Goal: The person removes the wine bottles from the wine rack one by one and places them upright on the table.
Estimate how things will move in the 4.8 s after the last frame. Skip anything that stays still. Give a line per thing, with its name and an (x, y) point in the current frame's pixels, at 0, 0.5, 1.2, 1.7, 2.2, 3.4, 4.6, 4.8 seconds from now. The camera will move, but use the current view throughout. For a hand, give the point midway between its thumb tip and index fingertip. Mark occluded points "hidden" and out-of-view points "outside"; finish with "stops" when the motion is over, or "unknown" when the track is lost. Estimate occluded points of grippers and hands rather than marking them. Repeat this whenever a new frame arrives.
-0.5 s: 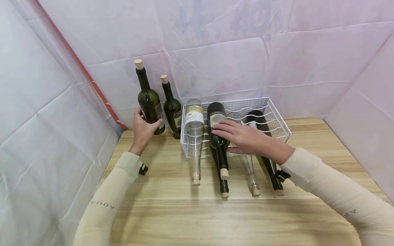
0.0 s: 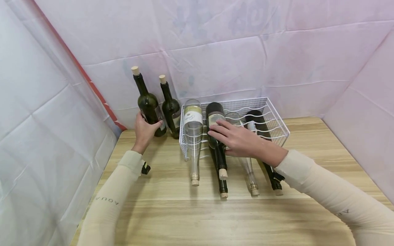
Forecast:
dark green wine bottle with cork: (148, 106) (151, 109) (152, 111) stops
dark green wine bottle with cork: (217, 135) (217, 135) (217, 135) (217, 135) (217, 135) (219, 133) (223, 125) (223, 123)
left hand: (157, 115) (159, 118) (160, 120) (162, 122) (162, 122) (160, 116) (156, 117) (157, 116)
right hand: (224, 144) (224, 143) (224, 142) (223, 141) (223, 135) (226, 132) (233, 121) (233, 119)

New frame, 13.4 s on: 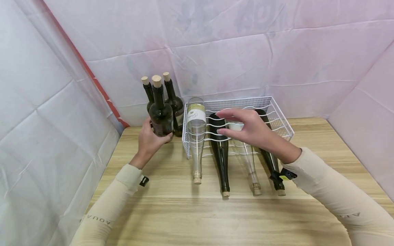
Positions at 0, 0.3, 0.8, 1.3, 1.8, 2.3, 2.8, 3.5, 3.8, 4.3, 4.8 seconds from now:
dark green wine bottle with cork: (161, 115) (158, 117) (154, 118) (152, 120) (150, 123) (144, 122) stops
left hand: (168, 125) (165, 127) (161, 129) (159, 131) (157, 133) (154, 132) (153, 132) (151, 132) (149, 132) (145, 133) (142, 133)
right hand: (226, 125) (222, 127) (216, 132) (210, 141) (206, 143) (204, 142) (203, 141) (198, 137) (198, 135) stops

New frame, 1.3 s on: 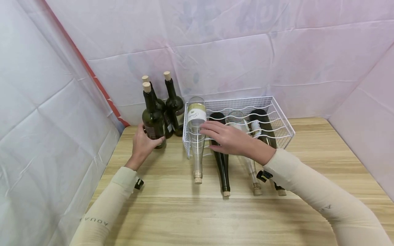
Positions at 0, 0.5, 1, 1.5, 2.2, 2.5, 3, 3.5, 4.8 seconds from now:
dark green wine bottle with cork: (153, 120) (151, 122) (145, 122) (142, 121) stops
clear bottle with yellow and white label: (197, 133) (197, 133) (197, 133) (197, 133) (197, 133) (197, 133) (197, 134) (198, 132) (205, 126)
left hand: (160, 130) (158, 132) (154, 132) (154, 131) (151, 131) (150, 132) (146, 133) stops
right hand: (210, 141) (207, 143) (205, 142) (203, 141) (199, 137) (199, 135) (199, 135) (201, 134) (209, 126)

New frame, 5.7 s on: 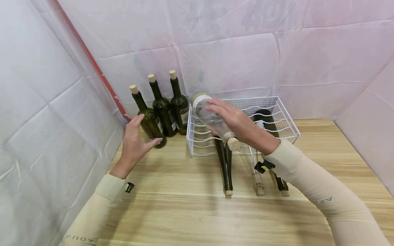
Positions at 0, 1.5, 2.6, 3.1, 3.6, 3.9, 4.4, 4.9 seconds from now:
clear bottle with yellow and white label: (212, 119) (209, 114) (207, 116) (204, 117) (194, 120) (182, 117) (174, 118) (172, 123)
left hand: (156, 128) (182, 122) (191, 122) (190, 124) (185, 127) (179, 129) (175, 133) (175, 135)
right hand: (216, 115) (207, 114) (203, 115) (200, 117) (202, 125) (214, 128) (230, 133) (242, 134)

